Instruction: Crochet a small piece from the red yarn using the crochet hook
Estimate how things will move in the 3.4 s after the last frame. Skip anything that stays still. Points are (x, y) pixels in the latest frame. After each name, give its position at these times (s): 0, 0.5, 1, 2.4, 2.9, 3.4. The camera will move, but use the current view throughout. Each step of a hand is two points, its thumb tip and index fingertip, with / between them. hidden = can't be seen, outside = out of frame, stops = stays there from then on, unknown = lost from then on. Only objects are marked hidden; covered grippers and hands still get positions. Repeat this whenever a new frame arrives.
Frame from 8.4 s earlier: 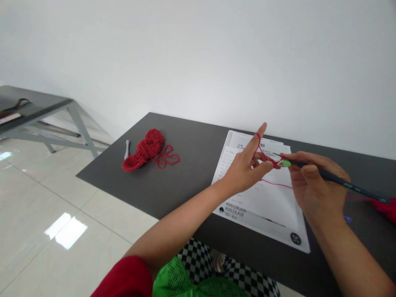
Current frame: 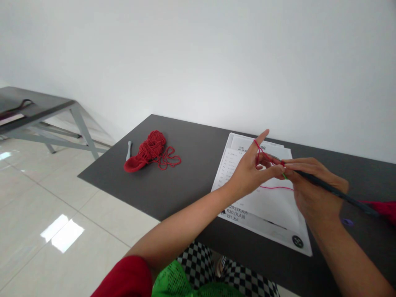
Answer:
dark blue crochet hook: (324, 185) (331, 181) (334, 181) (354, 185) (342, 181) (334, 185)
small red crochet piece with green stitch marker: (282, 168) (283, 167) (284, 149) (275, 164) (279, 166) (288, 170)
left hand: (295, 171)/(267, 131) (297, 173)/(261, 130) (289, 164)/(260, 130) (289, 163)/(272, 141) (294, 165)/(280, 148) (299, 178)/(281, 144)
right hand: (282, 169)/(288, 167) (291, 170)/(296, 164) (300, 163)/(305, 144) (328, 165)/(306, 174) (376, 166)/(299, 167) (301, 169)/(294, 164)

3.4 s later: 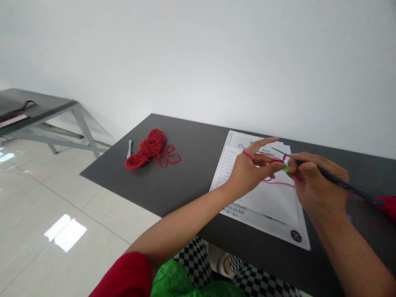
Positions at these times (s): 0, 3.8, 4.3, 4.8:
left hand: (295, 171)/(279, 139) (286, 162)/(266, 123) (283, 158)/(262, 119) (286, 161)/(270, 131)

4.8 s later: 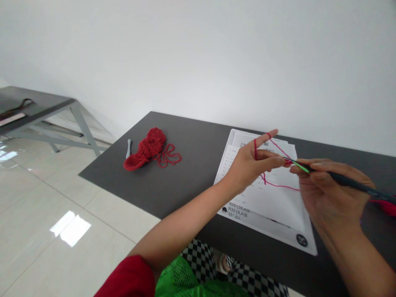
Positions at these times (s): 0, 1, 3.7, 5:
small red crochet piece with green stitch marker: (291, 164) (288, 168) (288, 165) (283, 167)
left hand: (297, 165)/(277, 130) (285, 164)/(281, 123) (280, 169)/(278, 113) (291, 176)/(287, 116)
right hand: (307, 173)/(315, 168) (301, 169)/(306, 167) (317, 173)/(322, 171) (306, 179)/(309, 171)

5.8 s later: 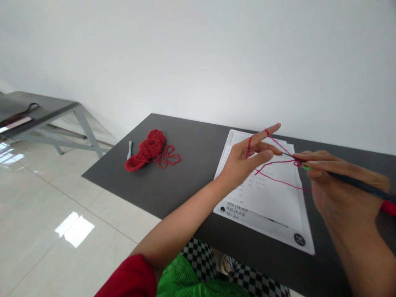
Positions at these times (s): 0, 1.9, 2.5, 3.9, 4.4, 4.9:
dark blue crochet hook: (342, 177) (337, 185) hidden (306, 165) (294, 163) (303, 165)
small red crochet piece with green stitch marker: (299, 164) (287, 164) (285, 164) (284, 163) (282, 161) (287, 160)
left hand: (278, 151)/(280, 128) (294, 168)/(272, 119) (291, 166)/(269, 121) (292, 161)/(266, 120) (273, 168)/(280, 143) (285, 162)/(274, 126)
right hand: (301, 172)/(313, 167) (288, 171)/(297, 156) unknown

